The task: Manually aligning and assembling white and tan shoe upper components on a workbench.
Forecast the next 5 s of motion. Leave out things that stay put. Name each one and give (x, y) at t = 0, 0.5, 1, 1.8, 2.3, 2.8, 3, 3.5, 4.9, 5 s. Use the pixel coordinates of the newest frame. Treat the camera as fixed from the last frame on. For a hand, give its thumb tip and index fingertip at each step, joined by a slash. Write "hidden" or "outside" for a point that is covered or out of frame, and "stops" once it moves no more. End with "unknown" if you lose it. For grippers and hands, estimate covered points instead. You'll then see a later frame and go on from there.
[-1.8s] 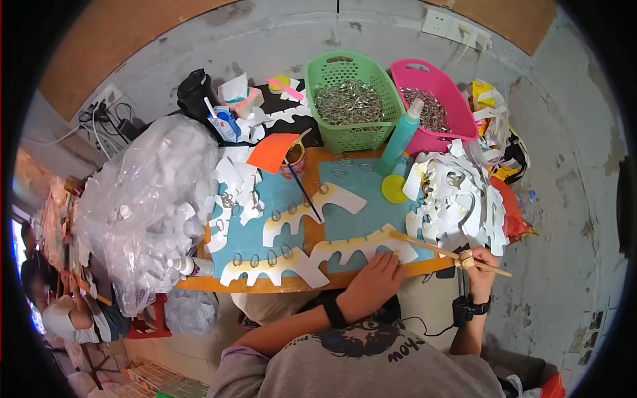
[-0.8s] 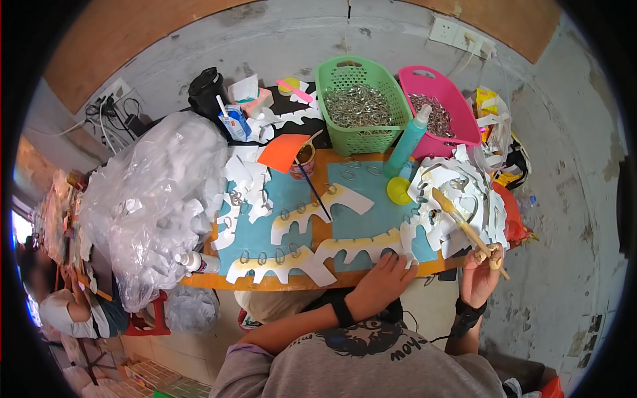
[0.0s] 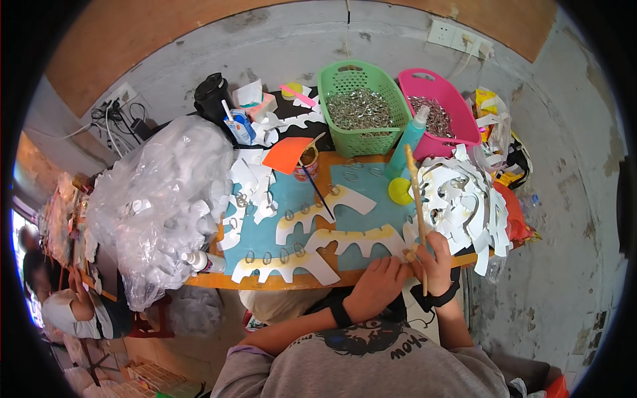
wooden glue brush: (419, 214) (413, 211) (413, 225) (320, 152) stops
metal D-ring: hidden hidden hidden hidden hidden hidden hidden (413, 219) (368, 227) (369, 227)
left hand: (396, 284)/(400, 266) (397, 288)/(398, 275) (354, 277)/(352, 265) (292, 257)/(282, 245) (286, 255)/(277, 241) (268, 283)/(252, 266) (260, 287)/(242, 268) (258, 271)/(248, 254) (325, 275)/(321, 256) (330, 277)/(326, 257)
right hand: (413, 256)/(417, 248) (422, 252)/(419, 239) (421, 263)/(420, 247) (346, 165)/(324, 167) (360, 161)/(326, 153) (403, 243)/(402, 230) (409, 253)/(416, 239) (419, 255)/(424, 243) (370, 232)/(376, 228) (373, 228)/(374, 223)

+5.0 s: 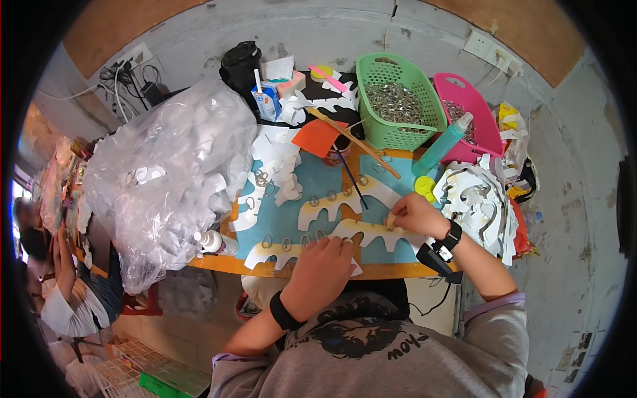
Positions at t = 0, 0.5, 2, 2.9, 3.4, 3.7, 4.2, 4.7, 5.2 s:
wooden glue brush: (355, 140) (355, 140) (355, 140) (355, 140) (355, 140) (355, 140) (356, 130) (447, 161) (432, 246)
left hand: (349, 270)/(347, 249) (381, 278)/(388, 258) (384, 276)/(386, 259) (385, 278)/(387, 259) (385, 278)/(387, 258) (387, 273)/(391, 253) (390, 271)/(393, 260) (362, 271)/(360, 252) (372, 275)/(373, 258)
right hand: (392, 223)/(392, 218) (401, 228)/(394, 223) (413, 231)/(413, 227) (418, 227)/(409, 223) (422, 218)/(413, 207) (403, 184)/(387, 152) (391, 158)/(375, 136) (525, 188)/(516, 186) (483, 247)/(479, 242)

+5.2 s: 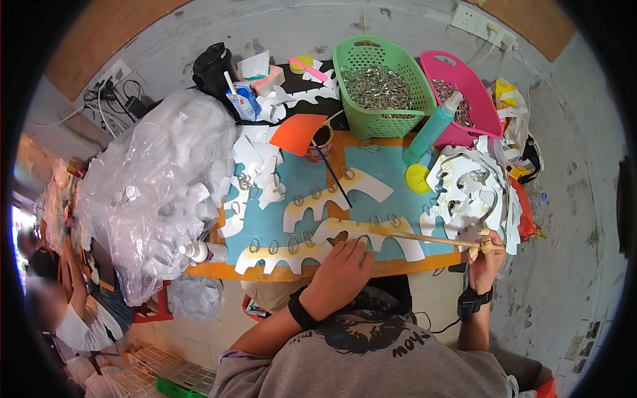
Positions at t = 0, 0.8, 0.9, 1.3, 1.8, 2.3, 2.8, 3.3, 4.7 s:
wooden glue brush: (430, 239) (439, 244) (441, 245) (423, 244) (433, 247) (451, 237) (406, 234) (412, 240) (326, 125)
left hand: (366, 272)/(366, 255) (369, 273)/(367, 254) (369, 274)/(367, 255) (369, 274)/(365, 255) (370, 274)/(366, 255) (370, 274)/(366, 255) (369, 275)/(365, 256) (369, 274)/(366, 256) (337, 255)/(333, 238)
right hand: (486, 239)/(481, 233) (482, 251)/(484, 246) (486, 253)/(487, 249) (467, 258)/(467, 251) (470, 262)/(471, 257) (490, 261)/(488, 255) (447, 246)/(448, 238) (451, 256)/(453, 247) (377, 172)/(351, 155)

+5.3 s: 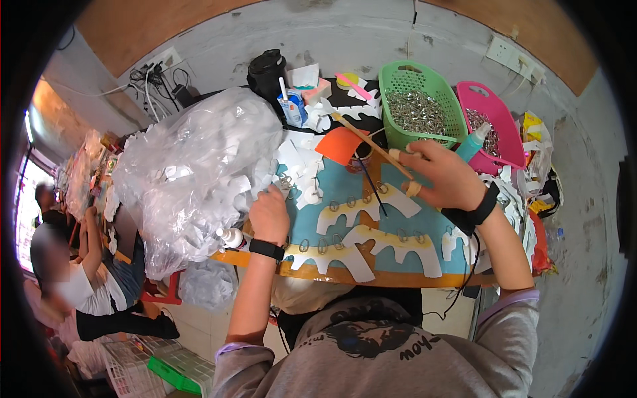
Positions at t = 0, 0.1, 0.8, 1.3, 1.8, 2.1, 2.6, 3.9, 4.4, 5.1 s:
metal D-ring: hidden hidden hidden hidden hidden hidden (297, 192) (383, 231) stops
left hand: (273, 204)/(270, 196) (271, 203)/(268, 193) (359, 224)/(357, 211) (370, 220)/(367, 210) (353, 215)/(353, 203) (290, 192)/(289, 180) (290, 201)/(293, 183) (373, 230)/(379, 214) (348, 251)/(350, 236) (355, 251)/(355, 238)
right hand: (413, 185)/(401, 158) (422, 185)/(415, 155) (435, 272)/(435, 258) (434, 252)/(429, 240) (412, 247)/(409, 241) (408, 245)/(408, 242) (416, 239)/(406, 222) (401, 249)/(393, 239) (394, 241)/(391, 237) (413, 202)/(412, 186)

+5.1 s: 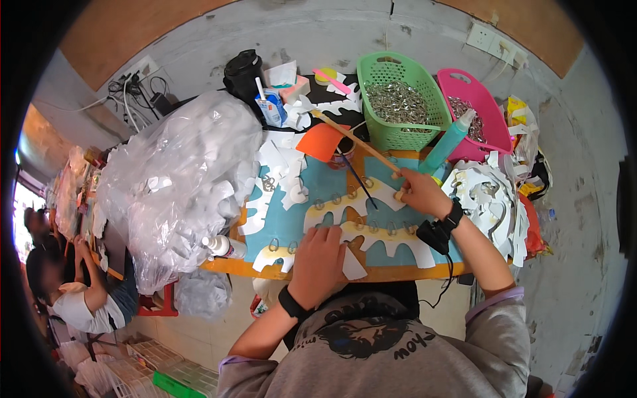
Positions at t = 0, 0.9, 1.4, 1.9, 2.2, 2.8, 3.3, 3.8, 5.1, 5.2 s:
white scalloped shoe upper piece: (382, 236) (355, 215) (342, 204) stops
white scalloped shoe upper piece: (355, 200) (415, 203) (408, 226) (408, 233) (407, 240) (398, 253) (395, 252) stops
metal D-ring: (391, 229) (358, 210) (345, 200) stops
metal D-ring: (410, 228) (375, 217) (362, 209) stops
metal D-ring: (360, 223) (332, 193) (320, 181) stops
metal D-ring: (374, 227) (342, 202) (330, 189) stops
left hand: (345, 249)/(343, 236) (303, 196)/(307, 180) (295, 193)/(300, 174) (300, 188)/(298, 175) (399, 289)/(395, 281) (400, 284)/(396, 285) (394, 283)/(394, 286) (397, 281)/(395, 282) (398, 281)/(389, 270) (397, 281)/(388, 270)
right hand: (401, 195)/(398, 179) (447, 231)/(445, 225) (426, 271)/(429, 269) (424, 278)/(426, 275) (426, 285)/(426, 283) (422, 292)/(426, 283) (405, 286)/(410, 274) (411, 285)/(408, 273) (409, 279)/(411, 268) (409, 279)/(410, 269)

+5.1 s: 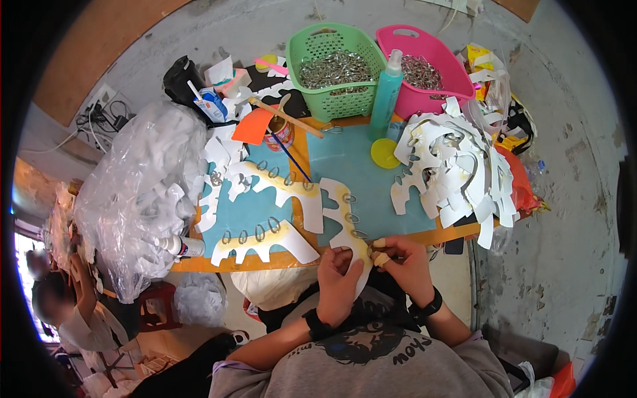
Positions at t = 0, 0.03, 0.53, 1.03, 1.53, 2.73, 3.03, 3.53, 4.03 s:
white scalloped shoe upper piece: (347, 226) (348, 226) (349, 226) (357, 222) (362, 207) (361, 210) stops
left hand: (362, 260)/(351, 249) (361, 260)/(351, 249) (357, 270)/(347, 238) (371, 267)/(362, 235) (394, 231)/(397, 206) (401, 224)/(415, 202) (396, 226)/(410, 201) stops
right hand: (376, 256)/(377, 244) (376, 256)/(377, 245) (378, 255)/(381, 243) (389, 248)/(390, 234) (410, 233)/(407, 221) (410, 241)/(412, 227) (409, 237)/(410, 221) (407, 243)/(406, 229) (415, 238)/(414, 224)

